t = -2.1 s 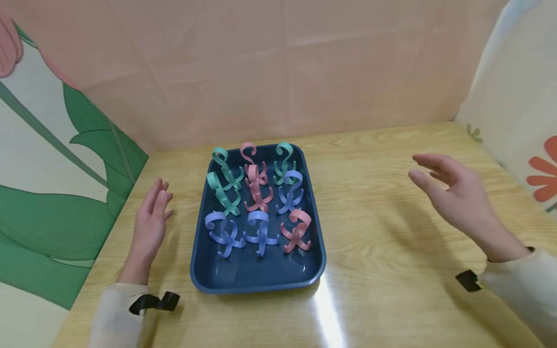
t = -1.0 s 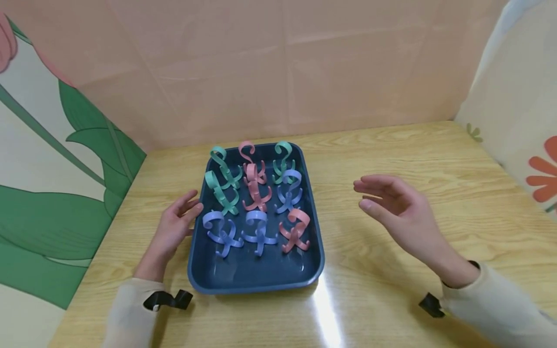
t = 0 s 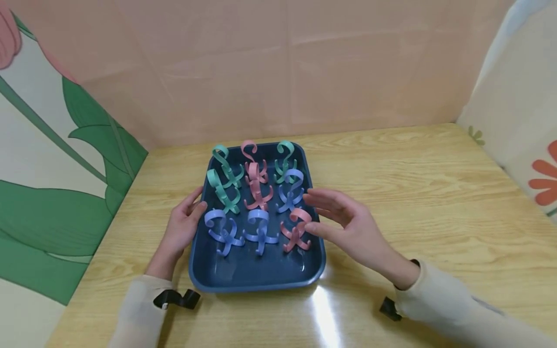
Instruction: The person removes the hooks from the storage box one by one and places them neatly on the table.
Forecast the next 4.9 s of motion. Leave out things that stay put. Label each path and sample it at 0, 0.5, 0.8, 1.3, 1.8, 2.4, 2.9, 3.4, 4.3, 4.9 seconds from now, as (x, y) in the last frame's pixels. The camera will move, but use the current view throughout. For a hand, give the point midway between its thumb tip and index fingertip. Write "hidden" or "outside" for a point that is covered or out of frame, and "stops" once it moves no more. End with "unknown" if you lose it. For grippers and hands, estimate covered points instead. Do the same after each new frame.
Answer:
pink plastic hook: (297, 230) (297, 230) (296, 230) (295, 233) (298, 225) (313, 203) (335, 180) (339, 163) (327, 150) (324, 150)
right hand: (319, 209) (305, 215) (304, 218) (302, 219) (308, 210) (331, 187) (351, 161) (348, 142) (337, 128) (333, 129)

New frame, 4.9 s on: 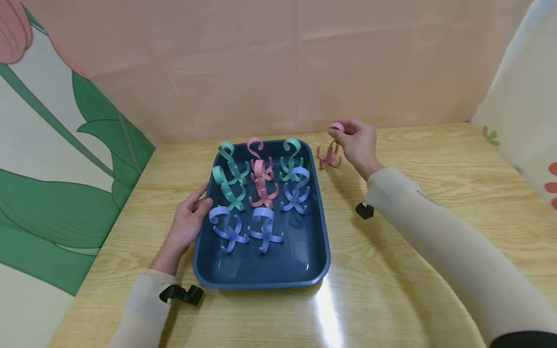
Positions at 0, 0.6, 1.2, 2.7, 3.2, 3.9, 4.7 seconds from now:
right hand: (340, 127) (343, 129) (351, 119) (304, 172) stops

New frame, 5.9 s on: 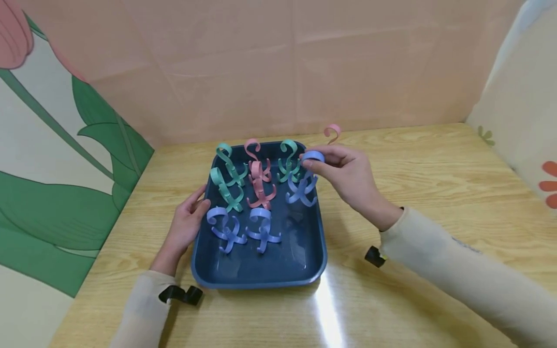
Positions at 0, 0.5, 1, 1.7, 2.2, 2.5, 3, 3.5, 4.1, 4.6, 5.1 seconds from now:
blue plastic hook: (305, 181) (329, 171) (356, 166) (368, 153) (365, 146) (363, 146) (362, 146) stops
right hand: (316, 159) (345, 148) (371, 144) (381, 132) (377, 125) (374, 124) (373, 125) (372, 127) (374, 125) (368, 109) (337, 119)

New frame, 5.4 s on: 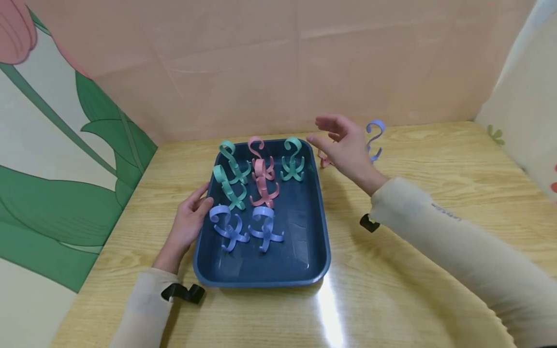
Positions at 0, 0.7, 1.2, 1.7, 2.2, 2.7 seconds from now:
right hand: (323, 128) (301, 136) (300, 141) (298, 143) (299, 141) (306, 131)

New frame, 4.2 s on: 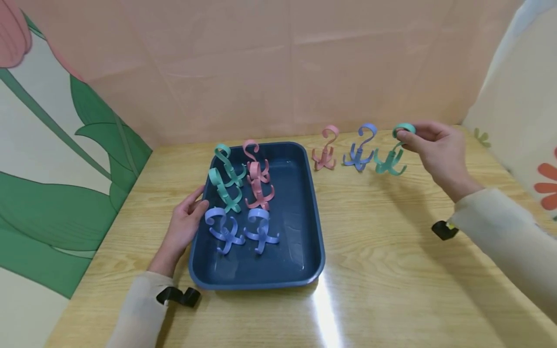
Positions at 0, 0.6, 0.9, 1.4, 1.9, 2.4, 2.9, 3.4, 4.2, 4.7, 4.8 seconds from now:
right hand: (412, 131) (416, 127) (411, 128) (409, 131) (401, 129) (352, 155) (312, 183) (276, 203) (257, 217) (261, 213) (263, 210)

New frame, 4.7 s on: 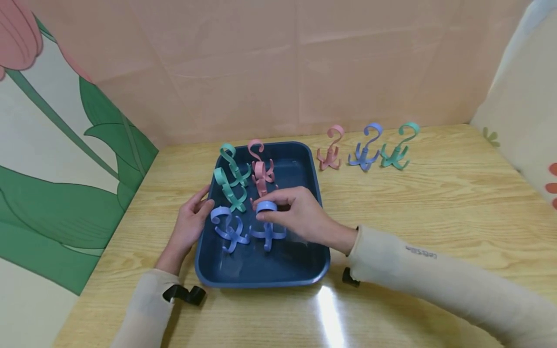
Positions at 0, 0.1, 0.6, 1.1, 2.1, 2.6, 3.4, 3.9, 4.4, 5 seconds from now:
blue plastic hook: (268, 226) (269, 223) (284, 208) (326, 185) (427, 168) (443, 155) (438, 146) (435, 147) (434, 147) (431, 152)
right hand: (266, 212) (268, 210) (288, 192) (338, 168) (450, 148) (462, 133) (450, 123) (448, 126) (449, 123) (429, 112)

